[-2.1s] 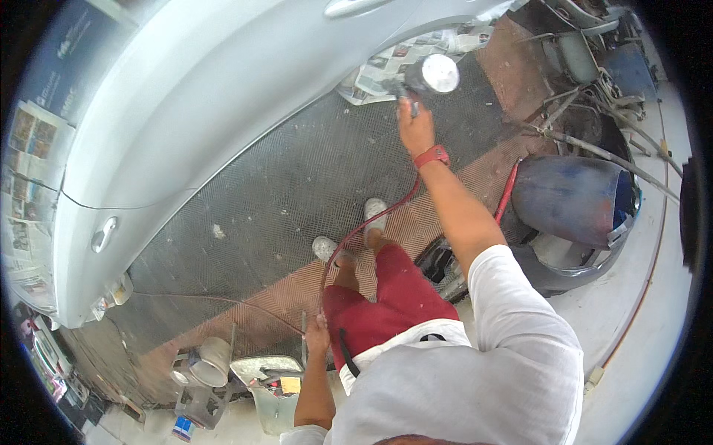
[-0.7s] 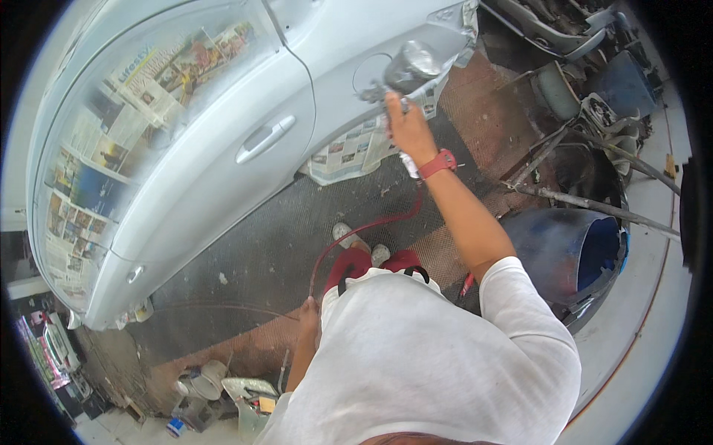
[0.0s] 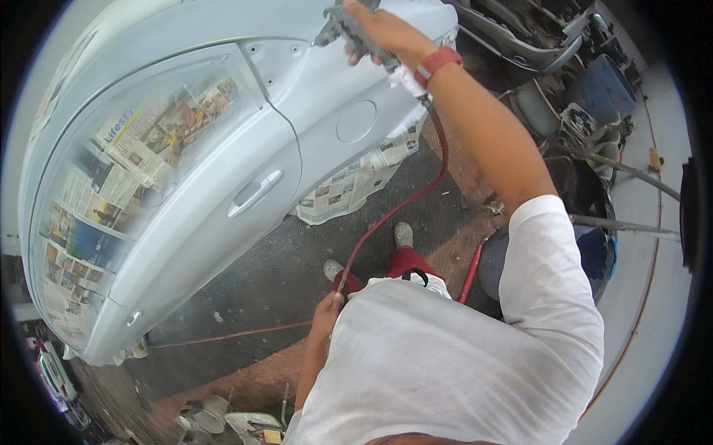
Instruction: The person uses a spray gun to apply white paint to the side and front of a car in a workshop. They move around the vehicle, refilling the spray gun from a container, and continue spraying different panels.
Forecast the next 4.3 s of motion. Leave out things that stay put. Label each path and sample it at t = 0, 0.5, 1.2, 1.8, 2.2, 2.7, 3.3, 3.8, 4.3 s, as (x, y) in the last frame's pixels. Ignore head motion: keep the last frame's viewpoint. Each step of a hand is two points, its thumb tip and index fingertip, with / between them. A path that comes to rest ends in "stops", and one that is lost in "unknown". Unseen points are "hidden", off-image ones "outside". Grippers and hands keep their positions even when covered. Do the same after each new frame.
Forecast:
metal spray gun with paint cup: (351, 24) outside outside outside (399, 15) (485, 7) (458, 38) (363, 87) (468, 66)
red air hose: (381, 221) (460, 155) (468, 120) (454, 160) (447, 178) (466, 155) (440, 190) (393, 221) (418, 208)
left hand: (338, 294)/(341, 304) (385, 253)/(383, 264) (374, 233)/(370, 248) (368, 257)/(366, 270) (363, 273)/(365, 282) (376, 250)/(374, 259) (358, 277)/(360, 284) (350, 301)/(353, 306) (356, 280)/(357, 288)
right hand: (347, 1)/(346, 37) outside outside outside/(426, 16) (401, 12)/(409, 46) (489, 8)/(486, 32) (455, 42)/(450, 65) (365, 112)/(355, 124) (460, 80)/(456, 97)

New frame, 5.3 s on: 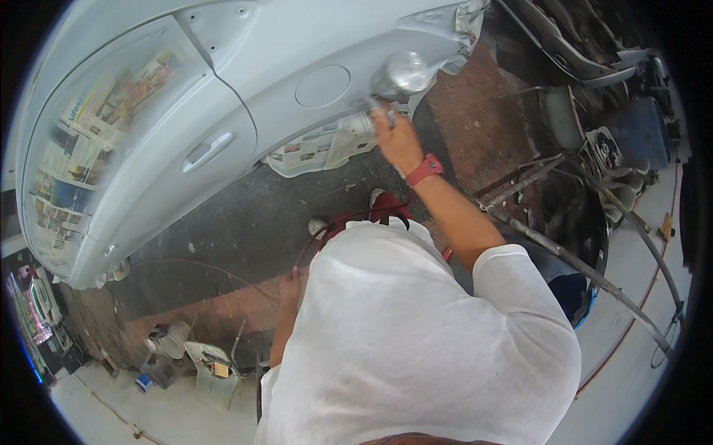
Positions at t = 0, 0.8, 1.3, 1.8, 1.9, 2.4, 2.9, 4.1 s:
metal spray gun with paint cup: (396, 85) (461, 96) (453, 97) (443, 105) (417, 120) (414, 122) (311, 155) (302, 112)
red air hose: (351, 219) (381, 200) (380, 206) (376, 207) (367, 212) (352, 222) (307, 256) (307, 250)
left hand: (296, 267)/(296, 270) (310, 254)/(308, 261) (315, 262)/(313, 267) (317, 259)/(315, 266) (317, 265)/(315, 271) (316, 281)/(315, 288) (292, 302)/(295, 309) (297, 291)/(301, 293)
right hand: (374, 112)/(375, 107) (444, 111)/(439, 118) (438, 111)/(434, 118) (426, 119)/(428, 116) (402, 137)/(405, 132) (398, 133)/(399, 138) (300, 180)/(301, 176) (289, 136)/(297, 145)

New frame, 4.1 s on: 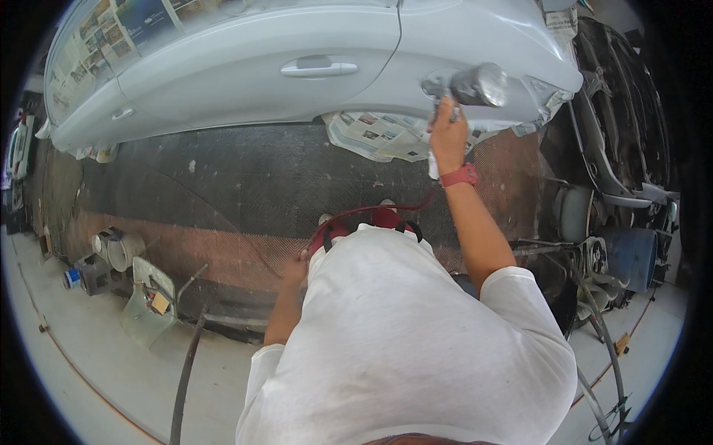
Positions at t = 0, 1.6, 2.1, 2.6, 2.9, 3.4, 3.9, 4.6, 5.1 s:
metal spray gun with paint cup: (462, 89) (369, 95) (294, 185) (337, 210) (384, 211) (423, 226) (479, 167) (527, 67) (565, 53)
red air hose: (362, 208) (334, 236) (316, 257) (361, 282) (318, 276) (338, 255) (388, 260) (437, 227) (478, 219)
left hand: (305, 250)/(305, 255) (297, 266)/(297, 268) (270, 234)/(231, 204) (355, 216)/(338, 204) (406, 219)/(397, 203) (461, 229)/(453, 213) (480, 218)/(450, 182) (347, 285)/(337, 282) (361, 267)/(351, 269)
right hand: (445, 98)/(434, 110) (358, 120)/(360, 117) (302, 231)/(293, 206) (344, 250)/(339, 239) (381, 248)/(379, 226) (412, 257)/(405, 242) (459, 204)/(457, 180) (523, 62)/(497, 83) (574, 50)/(547, 59)

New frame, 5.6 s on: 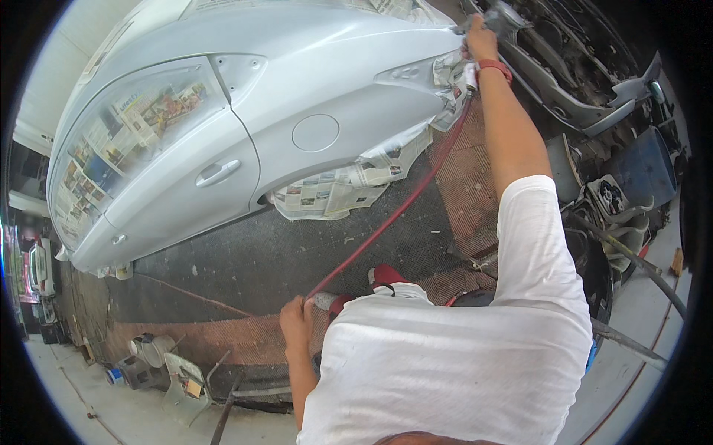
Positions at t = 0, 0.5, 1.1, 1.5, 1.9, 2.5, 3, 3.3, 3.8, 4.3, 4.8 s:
metal spray gun with paint cup: (486, 22) (470, 67) (423, 90) (479, 111) (447, 143) (379, 169) (334, 187) (267, 205) (191, 229) (158, 246) (207, 244)
red air hose: (399, 211) (412, 239) (390, 248) (390, 245) (374, 264) (342, 292) (304, 303) (268, 313) (213, 338) (194, 330) (191, 319)
left hand: (312, 299)/(302, 308) (310, 304)/(300, 313) (302, 313)/(294, 319) (312, 314)/(305, 320) (308, 323)/(299, 330) (310, 343)/(304, 349) (301, 352)/(307, 361) (278, 359)/(287, 366) (242, 382)/(253, 388) (234, 384)/(247, 388) (198, 367)/(204, 368)
right hand: (476, 13)/(464, 38) (469, 61)/(455, 88) (425, 87)/(410, 112) (473, 104)/(459, 122) (430, 151)/(422, 164) (368, 184)/(371, 187) (313, 202)/(319, 205) (252, 214)/(260, 222) (180, 241)/(191, 238) (154, 259)/(156, 248) (198, 247)/(208, 249)

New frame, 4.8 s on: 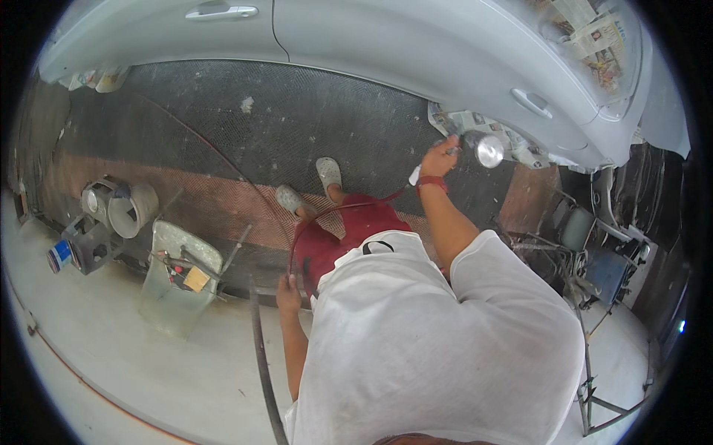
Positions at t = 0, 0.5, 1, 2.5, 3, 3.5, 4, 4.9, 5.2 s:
metal spray gun with paint cup: (475, 147) (373, 98) (438, 135) (344, 99) (358, 105) (346, 44) (546, 138) (542, 45) (567, 62)
red air hose: (334, 208) (291, 222) (303, 197) (279, 215) (278, 199) (275, 203) (362, 212) (373, 216) (371, 212)
left hand: (292, 276)/(289, 274) (258, 286)/(257, 284) (263, 267)/(261, 260) (272, 283)/(267, 280) (268, 271)/(264, 265) (249, 264)/(246, 259) (260, 239)/(259, 233) (254, 239)/(255, 227) (266, 235)/(264, 225)
right hand: (452, 136)/(443, 139) (349, 108)/(350, 109) (417, 124)/(422, 127) (319, 105)/(333, 102) (320, 112)/(333, 92) (316, 67)/(311, 70) (526, 132)/(504, 133) (549, 43)/(499, 57) (561, 54)/(518, 58)

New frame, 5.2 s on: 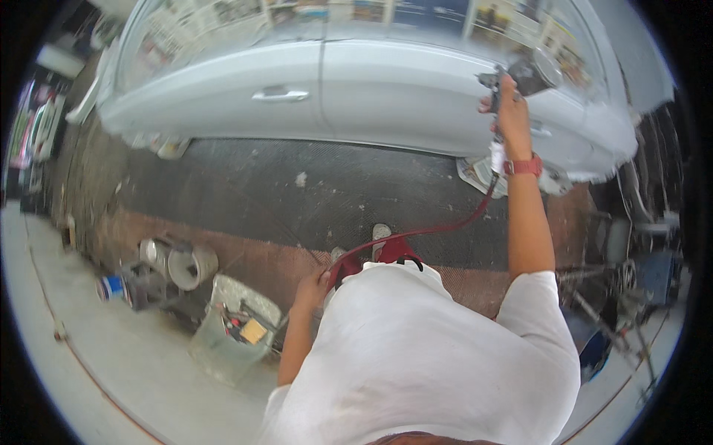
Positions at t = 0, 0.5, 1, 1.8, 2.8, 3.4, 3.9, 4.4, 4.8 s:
metal spray gun with paint cup: (518, 78) (385, 46) (320, 100) (222, 136) (170, 132) (162, 128) (247, 140) (213, 129) (155, 129)
red air hose: (412, 234) (354, 219) (276, 232) (222, 238) (171, 220) (153, 210) (190, 209) (181, 201) (152, 211)
left hand: (328, 273)/(327, 267) (312, 277)/(308, 273) (279, 294)/(281, 291) (256, 313)/(260, 312) (193, 284)/(199, 286) (164, 269)/(170, 272) (168, 247)/(173, 251) (169, 250)/(174, 253) (160, 268)/(163, 269)
right hand: (508, 74)/(488, 92) (369, 57)/(363, 77) (301, 108)/(303, 112) (209, 148)/(219, 139) (160, 144)/(170, 138) (152, 139)/(163, 134) (232, 144)/(244, 148) (200, 136)/(206, 142) (142, 141)/(154, 137)

